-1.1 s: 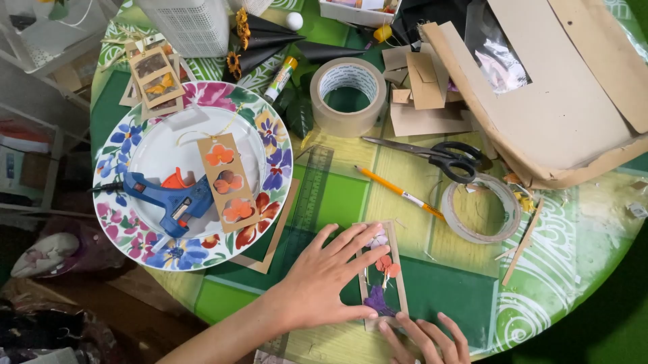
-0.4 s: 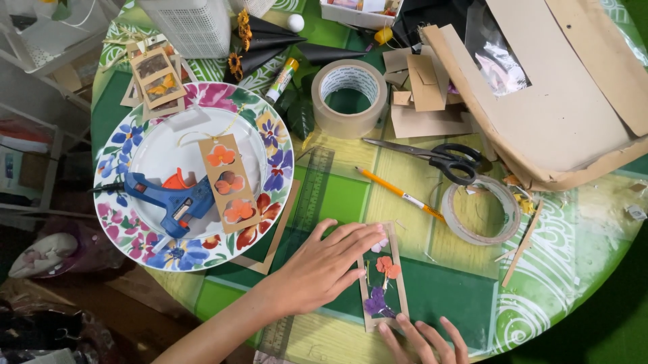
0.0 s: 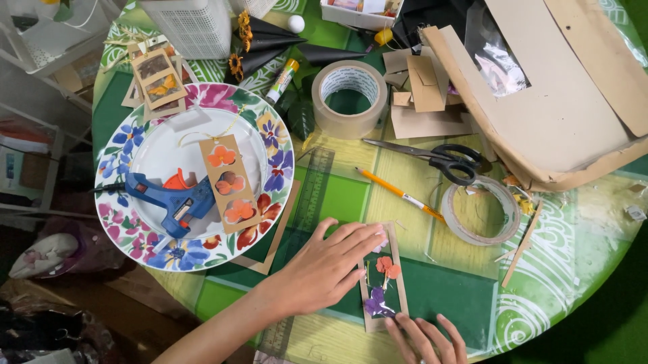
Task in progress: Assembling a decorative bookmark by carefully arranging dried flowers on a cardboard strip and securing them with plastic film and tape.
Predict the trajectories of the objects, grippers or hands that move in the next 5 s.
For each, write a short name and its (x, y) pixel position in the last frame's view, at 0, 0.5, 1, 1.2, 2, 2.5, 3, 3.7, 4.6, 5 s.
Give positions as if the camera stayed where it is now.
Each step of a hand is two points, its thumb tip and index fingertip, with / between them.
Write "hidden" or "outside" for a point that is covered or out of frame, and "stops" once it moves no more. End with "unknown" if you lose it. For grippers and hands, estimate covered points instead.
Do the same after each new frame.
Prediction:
left hand: (365, 270)/(385, 237) (364, 268)/(387, 237) (361, 242)/(387, 226) (352, 261)/(369, 246) (345, 271)/(365, 245) (345, 272)/(366, 244) (343, 272)/(362, 244) (342, 276)/(362, 244) (378, 330)/(368, 251) (379, 333)/(370, 253)
right hand: (399, 324)/(389, 315) (393, 351)/(394, 320) (385, 353)/(393, 318) (382, 354)/(392, 317) (389, 355)/(393, 323) (389, 357)/(393, 323) (390, 356)/(394, 324) (391, 354)/(393, 327) (448, 334)/(441, 310) (449, 334)/(440, 312)

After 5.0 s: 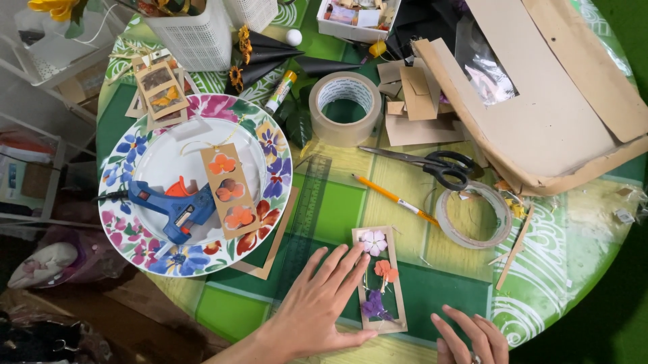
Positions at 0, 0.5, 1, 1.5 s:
left hand: (377, 335)/(367, 256) (371, 327)/(364, 251) (366, 315)/(361, 251) (357, 162)/(352, 120)

